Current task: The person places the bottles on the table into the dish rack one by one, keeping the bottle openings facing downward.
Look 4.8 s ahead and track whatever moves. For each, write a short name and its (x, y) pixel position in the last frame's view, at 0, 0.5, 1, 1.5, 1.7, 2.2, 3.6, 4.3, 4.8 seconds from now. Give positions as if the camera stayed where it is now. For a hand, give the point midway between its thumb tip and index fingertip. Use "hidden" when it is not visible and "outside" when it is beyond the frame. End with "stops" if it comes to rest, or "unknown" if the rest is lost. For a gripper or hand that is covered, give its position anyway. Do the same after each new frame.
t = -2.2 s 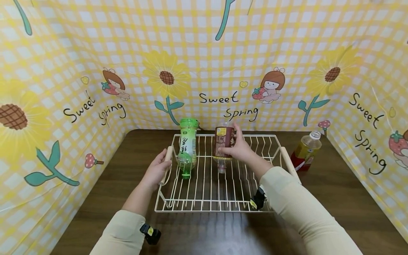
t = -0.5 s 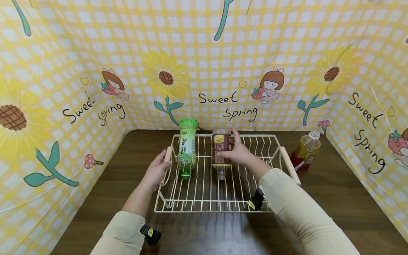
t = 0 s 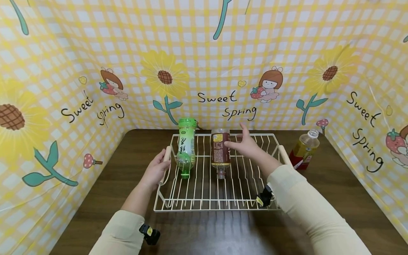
red and yellow labeled bottle: (303, 151) (303, 151) (303, 151) (303, 151) (303, 151) (303, 151) (304, 150) (305, 147) (302, 143)
right hand: (227, 131) (256, 120) (288, 116) (307, 120) (309, 126) (306, 139) (301, 143) (302, 139) (299, 135)

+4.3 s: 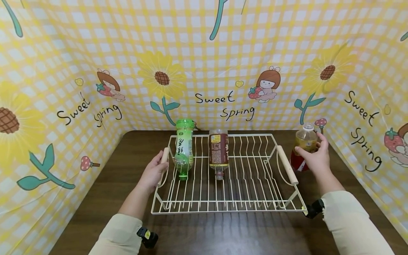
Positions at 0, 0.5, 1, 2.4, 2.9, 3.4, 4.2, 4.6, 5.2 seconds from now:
red and yellow labeled bottle: (303, 147) (300, 143) (301, 139) (271, 134) (256, 142) (246, 148) (234, 155) (230, 159) (229, 162)
left hand: (159, 157) (159, 157) (159, 157) (159, 157) (159, 156) (157, 150) (201, 139) (214, 147) (215, 156)
right hand: (300, 139) (297, 135) (296, 130) (263, 126) (246, 136) (236, 142) (224, 151) (219, 157) (215, 161)

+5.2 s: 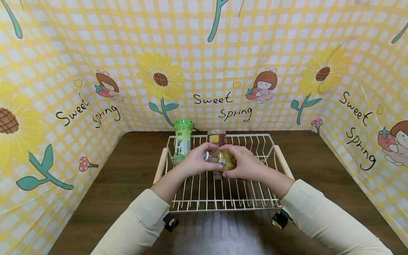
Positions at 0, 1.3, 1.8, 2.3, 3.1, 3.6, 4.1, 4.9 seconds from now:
red and yellow labeled bottle: (226, 161) (217, 151) (211, 142) (215, 141) (224, 146) (225, 146) (233, 144) (248, 140)
left hand: (213, 156) (194, 148) (189, 144) (192, 145) (209, 157) (212, 159) (203, 155) (157, 144)
right hand: (213, 161) (228, 147) (230, 147) (229, 145) (228, 138) (229, 139) (235, 136) (247, 130)

